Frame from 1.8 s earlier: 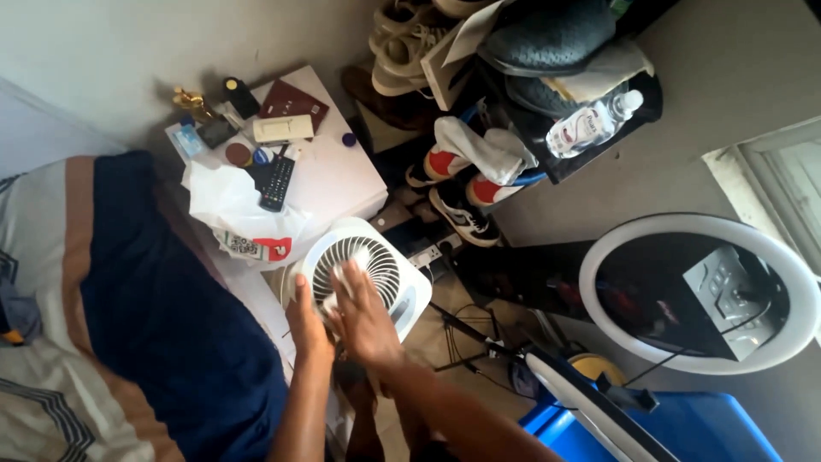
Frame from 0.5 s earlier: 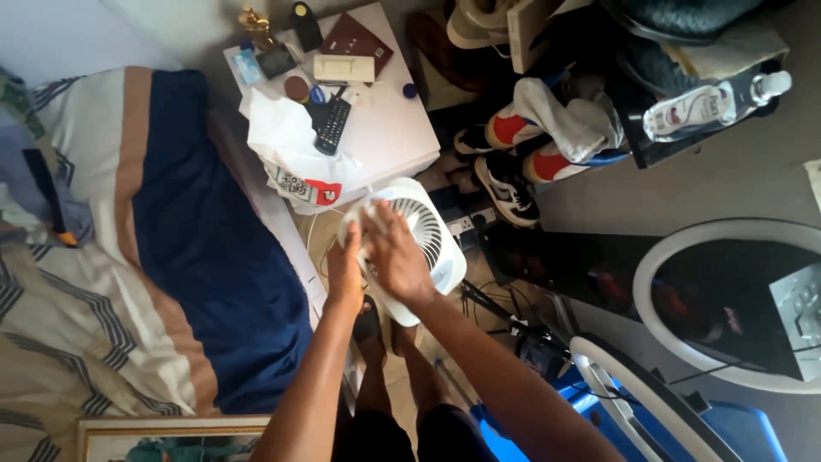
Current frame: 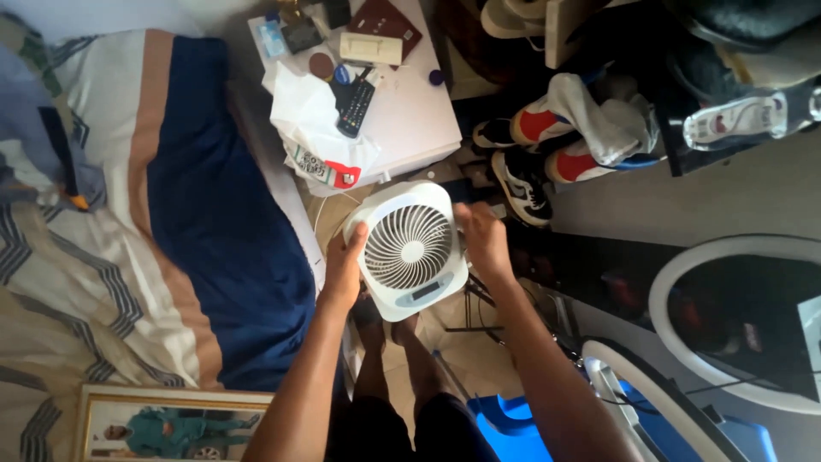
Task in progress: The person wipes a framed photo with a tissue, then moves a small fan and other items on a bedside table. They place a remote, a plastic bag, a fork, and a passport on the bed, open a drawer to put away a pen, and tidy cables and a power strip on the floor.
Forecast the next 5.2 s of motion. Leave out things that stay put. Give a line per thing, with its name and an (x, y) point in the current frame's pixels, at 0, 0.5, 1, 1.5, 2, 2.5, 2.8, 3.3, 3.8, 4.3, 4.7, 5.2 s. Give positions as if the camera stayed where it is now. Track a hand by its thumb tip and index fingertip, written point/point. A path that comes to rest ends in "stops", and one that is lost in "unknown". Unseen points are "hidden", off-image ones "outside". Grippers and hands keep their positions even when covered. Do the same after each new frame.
small white fan: (409, 250) (418, 260) (434, 148) (443, 112) (445, 94) (442, 85) stops
crumpled white tissue: (422, 198) (451, 173) (482, 147) (483, 127) (472, 111) (461, 105) (405, 112) (397, 113) (380, 112) (305, 204) (330, 190) (316, 261)
black remote control: (355, 108) (355, 108) (355, 108) (355, 108) (355, 108) (355, 108) (355, 108) (359, 72) (359, 87) (301, 171) (330, 219) (306, 244)
left hand: (367, 225)/(373, 227) (413, 253)/(405, 232) (424, 125)/(401, 97) (404, 168)/(385, 146) (367, 203)/(356, 188) (343, 144)/(340, 132) (322, 138)/(320, 139) (362, 97)/(357, 78) (343, 116)/(365, 119) (318, 209)/(336, 201) (325, 243)/(339, 227) (297, 262)/(316, 264)
right hand: (458, 214)/(450, 208) (447, 267)/(460, 235) (442, 153)/(471, 139) (447, 122)/(478, 127) (445, 108)/(473, 105) (449, 114)/(463, 86) (395, 112)/(399, 87) (393, 120)/(405, 96) (392, 114)/(385, 95) (322, 216)/(309, 205) (351, 187)/(345, 183) (325, 277)/(320, 268)

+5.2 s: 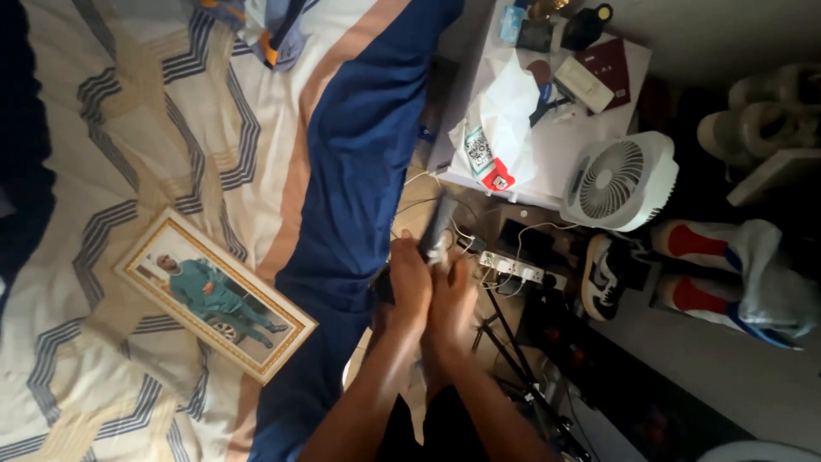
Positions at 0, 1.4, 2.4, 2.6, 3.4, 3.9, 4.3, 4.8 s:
crumpled white tissue: (440, 250) (473, 242) hidden hidden hidden hidden hidden (498, 188)
black remote control: (435, 228) (333, 222) (279, 270) stops
white printed plastic bag: (495, 124) (495, 124) (481, 179) (442, 173) (184, 159) (203, 157) (224, 174) (230, 198)
left hand: (407, 234)/(415, 245) (350, 235)/(348, 231) (478, 169)/(459, 158) (445, 165)/(420, 158) (131, 153)/(136, 163) (201, 171)/(127, 178) (239, 168)/(186, 144) (441, 165)/(445, 133)
right hand: (438, 268)/(439, 258) (473, 258)/(464, 244) (501, 192)/(502, 193) (469, 192)/(474, 189) (224, 164)/(235, 140) (238, 149)/(259, 131) (371, 175)/(365, 152) (510, 182)/(511, 157)

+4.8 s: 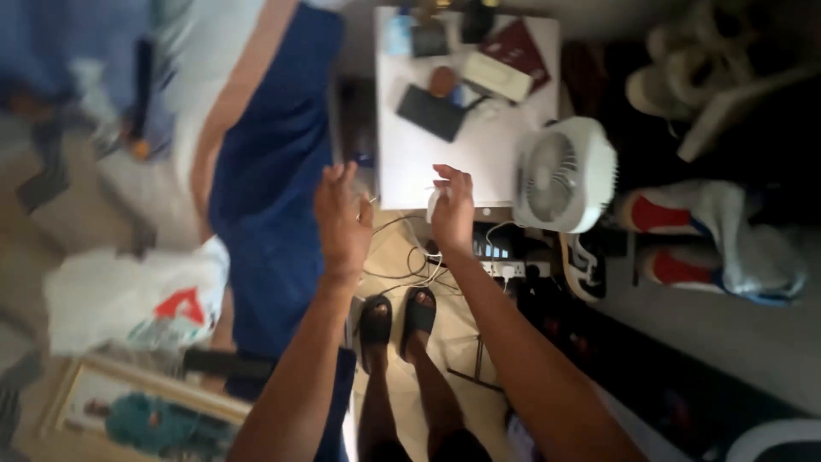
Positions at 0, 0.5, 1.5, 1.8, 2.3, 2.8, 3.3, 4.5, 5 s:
crumpled white tissue: (435, 203) hidden hidden (308, 263) (329, 250) (410, 224) (510, 123) (373, 174) (275, 204)
black power bank: (431, 112) (459, 131) (312, 223) (255, 231) (259, 239) (267, 231) stops
small jar with brown lid: (443, 82) (443, 82) (443, 82) (443, 82) (443, 82) (443, 82) (443, 82) (322, 196) (235, 174)
left hand: (363, 196)/(352, 164) (432, 154)/(444, 102) (325, 250)/(287, 226) (289, 256)/(242, 248) (283, 259)/(240, 255) (354, 260)/(317, 240) (468, 109)/(460, 61) (337, 205)/(305, 177) (250, 178)/(211, 152)
right hand: (446, 192)/(438, 167) (475, 171)/(493, 147) (338, 190)/(340, 200) (283, 218)/(286, 209) (310, 242)/(304, 222) (406, 237)/(408, 204) (504, 129)/(515, 107) (378, 181)/(378, 160) (290, 212)/(277, 182)

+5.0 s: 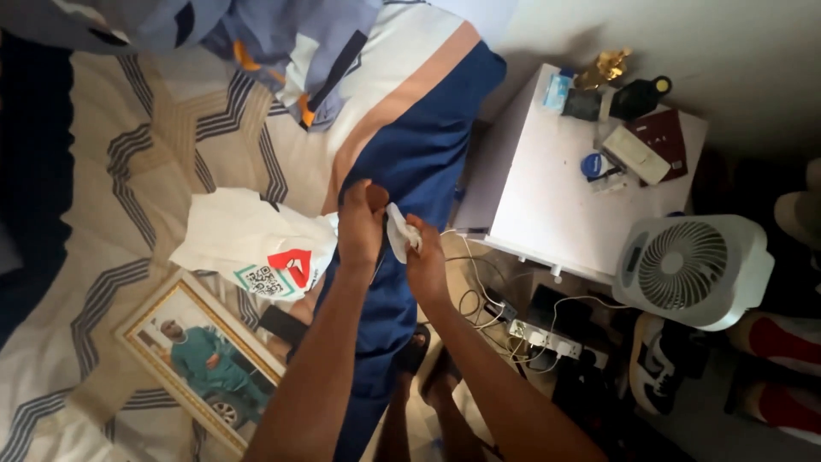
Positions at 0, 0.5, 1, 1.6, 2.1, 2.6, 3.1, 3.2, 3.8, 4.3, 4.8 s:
crumpled white tissue: (402, 234) (532, 243) (597, 231) (578, 233) (570, 232) hidden hidden hidden hidden hidden hidden
blue-lidded Vaseline jar: (594, 166) (594, 166) (586, 194) (548, 225) (407, 231) (363, 252) (368, 251) (367, 252) (356, 262) stops
small light blue box: (557, 91) (557, 91) (557, 91) (557, 91) (557, 91) (557, 91) (557, 91) (557, 91) (549, 111) (533, 140) (487, 224)
left hand: (383, 205)/(365, 174) (493, 237)/(498, 206) (577, 213)/(581, 181) (550, 236)/(553, 207) (421, 241)/(408, 217) (377, 260)/(352, 242) (397, 255)/(364, 233) (424, 254)/(396, 230) (522, 136)/(538, 100) (522, 160)/(533, 128) (491, 244)/(484, 205)
right hand: (411, 244)/(412, 215) (541, 253)/(548, 235) (584, 240)/(607, 228) (570, 237)/(586, 224) (544, 251)/(565, 235) (539, 244)/(554, 231) (546, 243)/(554, 234) (554, 242)/(560, 237) (538, 270)/(564, 236) (536, 271)/(564, 233) (538, 268)/(570, 224)

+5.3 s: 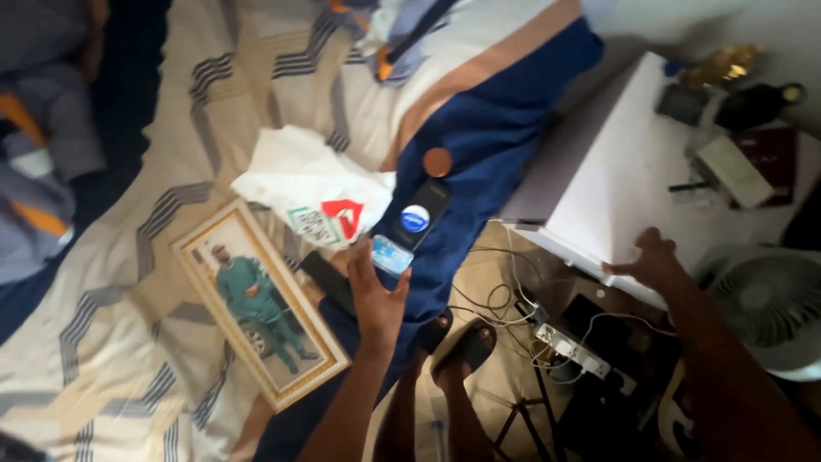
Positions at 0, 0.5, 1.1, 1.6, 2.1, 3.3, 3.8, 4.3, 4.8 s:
gold figurine: (720, 67) (720, 67) (720, 67) (690, 129) (703, 141) (456, 83) (457, 90) (443, 122) (449, 119)
left hand: (409, 265)/(373, 239) (421, 258)/(399, 237) (661, 155)/(694, 113) (670, 129)/(691, 117) (689, 149)/(703, 133) (464, 91)/(447, 63) (454, 90)/(456, 75) (429, 128)/(420, 105) (687, 176)/(720, 137)
right hand: (606, 271)/(639, 245) (606, 274)/(638, 255) (590, 285)/(619, 263) (583, 294)/(615, 275) (604, 288)/(635, 268) (601, 280)/(635, 262) (597, 281)/(630, 263) (597, 283)/(631, 265) (590, 287)/(624, 261)

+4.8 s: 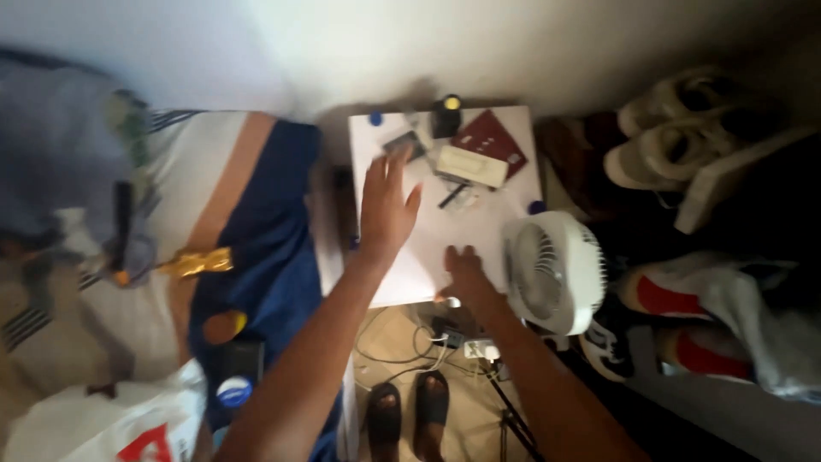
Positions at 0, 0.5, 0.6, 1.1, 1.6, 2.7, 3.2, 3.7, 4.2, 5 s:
black perfume bottle: (446, 117) (444, 121) (442, 117) (219, 270) (200, 299) (182, 300) stops
small flat dark box: (404, 145) (404, 145) (404, 145) (404, 145) (404, 145) (396, 188) (398, 220) (406, 240) (411, 254) (303, 261)
metal fork: (429, 148) (429, 148) (429, 148) (429, 148) (429, 148) (403, 173) (383, 197) (392, 217) (378, 206) (378, 206)
left hand: (418, 188)/(408, 151) (448, 136)/(443, 108) (450, 132)/(437, 103) (216, 253)/(174, 262) (187, 289)/(167, 309) (405, 207)/(383, 182) (410, 235)/(382, 209) (418, 259)/(396, 211) (419, 275)/(400, 218) (316, 274)/(288, 249)

